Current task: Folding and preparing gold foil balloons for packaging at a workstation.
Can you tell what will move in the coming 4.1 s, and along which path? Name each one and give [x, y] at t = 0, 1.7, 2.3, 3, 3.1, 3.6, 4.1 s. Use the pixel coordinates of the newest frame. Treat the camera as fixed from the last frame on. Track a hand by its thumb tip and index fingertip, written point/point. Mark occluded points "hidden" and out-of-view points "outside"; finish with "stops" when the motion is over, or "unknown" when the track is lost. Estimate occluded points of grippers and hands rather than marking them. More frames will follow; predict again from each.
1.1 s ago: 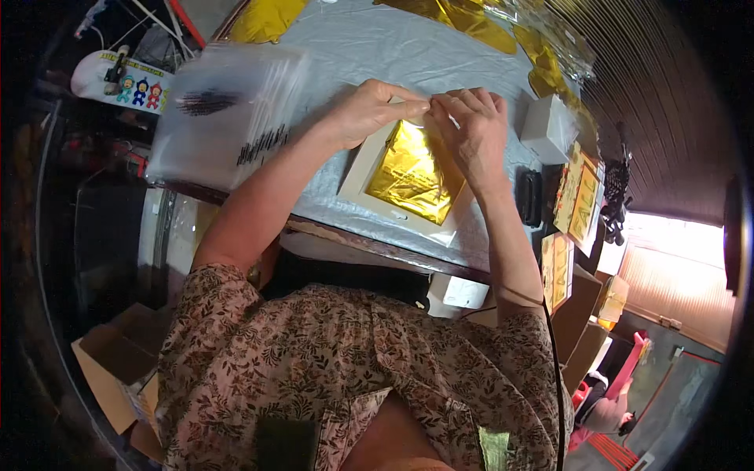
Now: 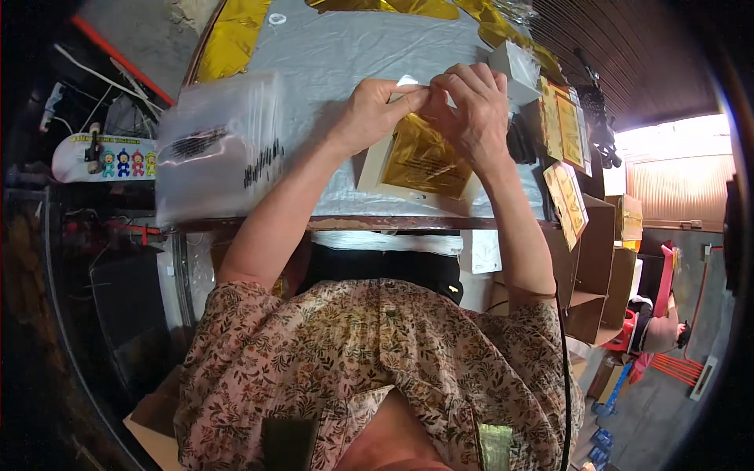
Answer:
clear bag with folded gold foil balloon and backing card: [424, 155] [341, 121] [375, 129] [375, 139] [376, 140] [385, 139] [377, 127]
thin clear plastic straw: hidden hidden hidden hidden hidden [509, 119] [452, 155]
left hand: [425, 98]/[429, 98] [397, 92]/[400, 82] [382, 99]/[386, 86] [381, 115]/[384, 89] [383, 116]/[387, 92] [396, 129]/[394, 104] [412, 161]/[411, 141]
right hand: [434, 94]/[436, 85] [564, 296]/[567, 299] [560, 112]/[563, 107] [519, 58]/[520, 60] [520, 57]/[522, 60] [507, 135]/[508, 113] [465, 171]/[464, 168]

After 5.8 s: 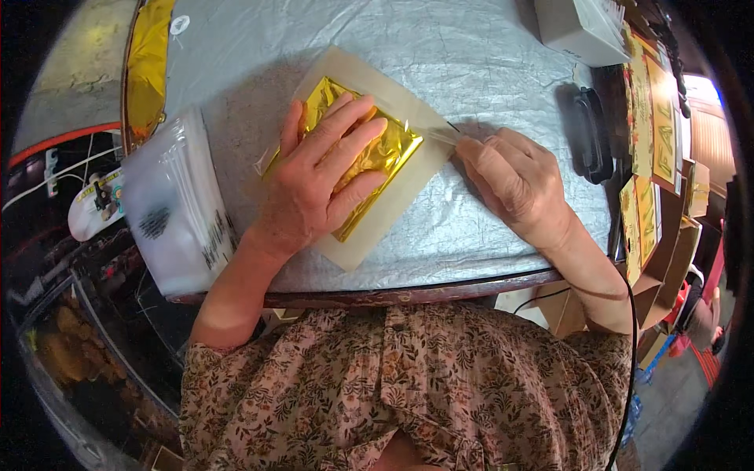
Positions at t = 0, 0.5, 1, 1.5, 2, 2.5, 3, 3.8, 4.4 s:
thin clear plastic straw: [437, 137] [441, 135] [440, 131] [438, 134] [434, 129] [448, 131] [400, 185] [408, 190] [406, 195]
left hand: [368, 174]/[378, 123] [373, 177]/[380, 125] [380, 180]/[383, 128] [381, 183]/[388, 129] [380, 177]/[394, 128] [379, 171]/[395, 121] [387, 168]/[395, 120] [385, 185]/[395, 133] [384, 184]/[367, 113]
right hand: [474, 156]/[467, 145] [489, 169]/[481, 149] [488, 159]/[470, 133] [487, 159]/[471, 137] [483, 146]/[465, 124] [501, 146]/[485, 129] [441, 180]/[440, 171] [453, 186]/[454, 183] [452, 191]/[451, 188]

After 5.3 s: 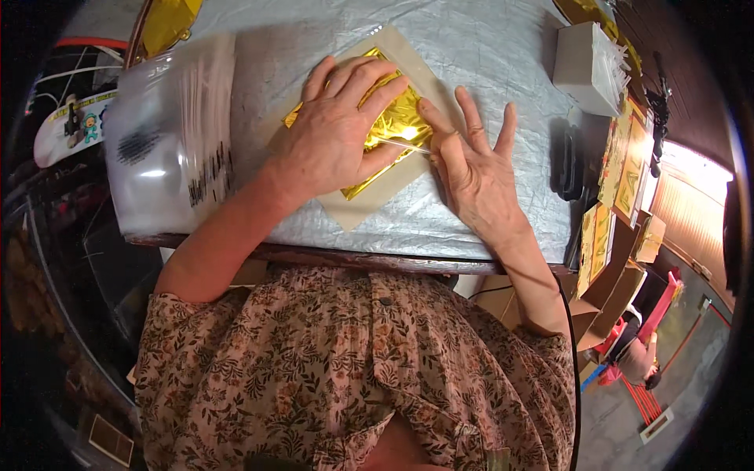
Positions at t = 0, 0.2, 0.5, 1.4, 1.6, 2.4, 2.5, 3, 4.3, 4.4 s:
clear bag with folded gold foil balloon and backing card: [365, 124] [370, 124] [368, 120] [370, 100] [369, 109] [375, 123] [374, 124] [373, 125] [362, 121] [362, 119]
thin clear plastic straw: [405, 145] [432, 163] [497, 181] [453, 135] [452, 130] [454, 135] [452, 134] [452, 134] [404, 166] [403, 168]
left hand: [398, 143]/[403, 82] [400, 143]/[404, 83] [392, 135]/[401, 79] [405, 138]/[409, 126] [380, 108]/[395, 89] [387, 148]/[408, 119] [389, 152]/[411, 120] [389, 153]/[418, 120] [399, 144]/[422, 112] [400, 144]/[423, 109]
right hand: [436, 153]/[443, 144] [460, 171]/[467, 164] [515, 202]/[515, 197] [466, 166]/[472, 158] [467, 158]/[472, 150] [477, 160]/[481, 145] [479, 159]/[479, 143] [478, 154]/[477, 137] [442, 171]/[444, 157] [441, 170]/[444, 158]

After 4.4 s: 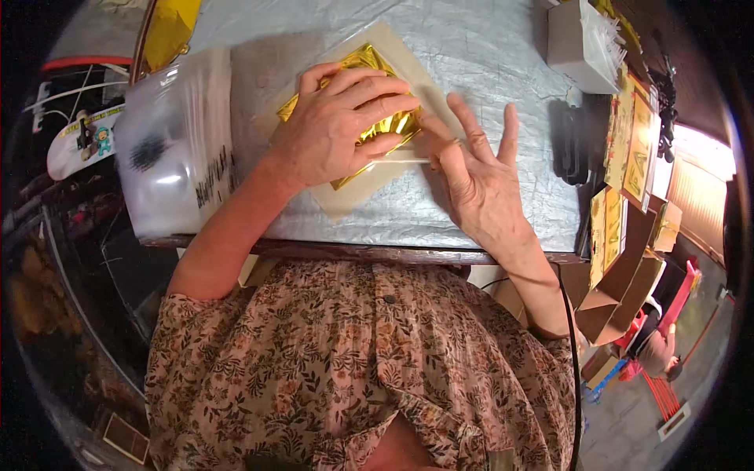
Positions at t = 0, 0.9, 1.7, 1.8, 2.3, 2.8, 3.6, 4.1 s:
clear bag with folded gold foil balloon and backing card: [356, 115] [357, 118] [366, 108] [360, 107] [377, 100] [365, 90] [392, 125] [393, 129]
left hand: [396, 137]/[415, 101] [400, 137]/[414, 94] [403, 122]/[422, 92] [398, 122]/[419, 90] [422, 92]/[415, 52] [423, 51]/[408, 29] [318, 54]/[342, 44] [331, 57]/[347, 55]
right hand: [441, 162]/[440, 148] [449, 158]/[450, 153] [605, 63]/[617, 57] [569, 86]/[579, 72] [481, 177]/[478, 152] [476, 195]/[492, 165] [490, 88]/[476, 78] [474, 86]/[464, 86]

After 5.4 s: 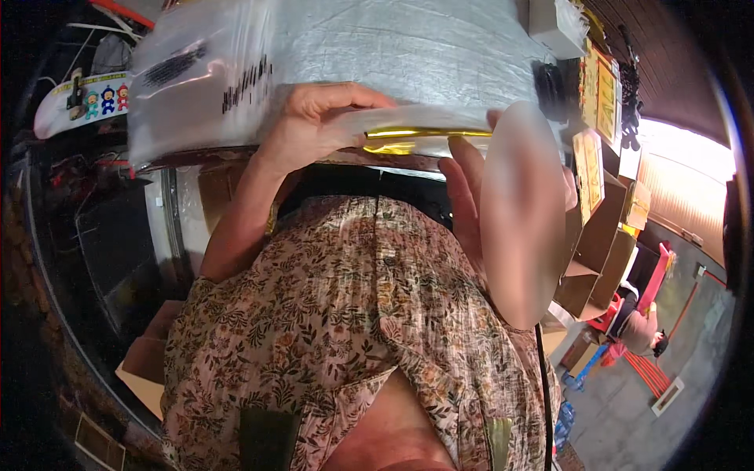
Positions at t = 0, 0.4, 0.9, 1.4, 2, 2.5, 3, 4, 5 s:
clear bag with folded gold foil balloon and backing card: [418, 133] [415, 143] [406, 143] [413, 129] [425, 138] [437, 134] [434, 134] [423, 73] [408, 80]
left hand: [376, 131]/[394, 109] [379, 138]/[396, 117] [375, 131]/[398, 103] [378, 135]/[401, 105] [386, 124]/[416, 89] [397, 130]/[429, 91] [400, 128]/[426, 91] [385, 63]/[382, 49] [377, 11]/[382, 13]
right hand: [450, 168]/[461, 143] [443, 156]/[452, 135] [450, 160]/[449, 152] [453, 142]/[456, 136] [475, 152]/[466, 146] [480, 151]/[478, 145] [479, 154]/[473, 146] [526, 73]/[561, 48] [480, 52]/[474, 51]

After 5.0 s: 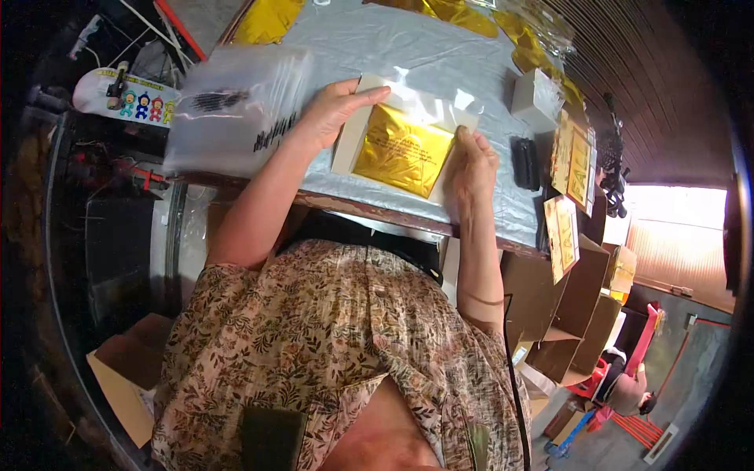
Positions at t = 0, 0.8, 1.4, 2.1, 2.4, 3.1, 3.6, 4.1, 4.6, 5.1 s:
clear bag with folded gold foil balloon and backing card: [403, 150] [415, 159] [416, 158] [421, 160] [417, 130] [407, 146] [408, 151] [406, 154] [408, 151] [410, 149]
left hand: [385, 90]/[390, 91] [419, 84]/[428, 88] [418, 86]/[430, 85] [418, 86]/[430, 84] [388, 61]/[402, 57] [392, 110]/[396, 103] [370, 90]/[381, 73] [372, 91]/[390, 90] [378, 91]/[386, 91] [363, 95]/[379, 91]
right hand: [464, 128]/[460, 128] [456, 97]/[462, 80] [442, 79]/[443, 73] [454, 89]/[456, 75] [485, 109]/[486, 102] [437, 124]/[434, 116] [454, 120]/[465, 92] [453, 128]/[454, 106] [459, 128]/[455, 117] [463, 136]/[457, 116]

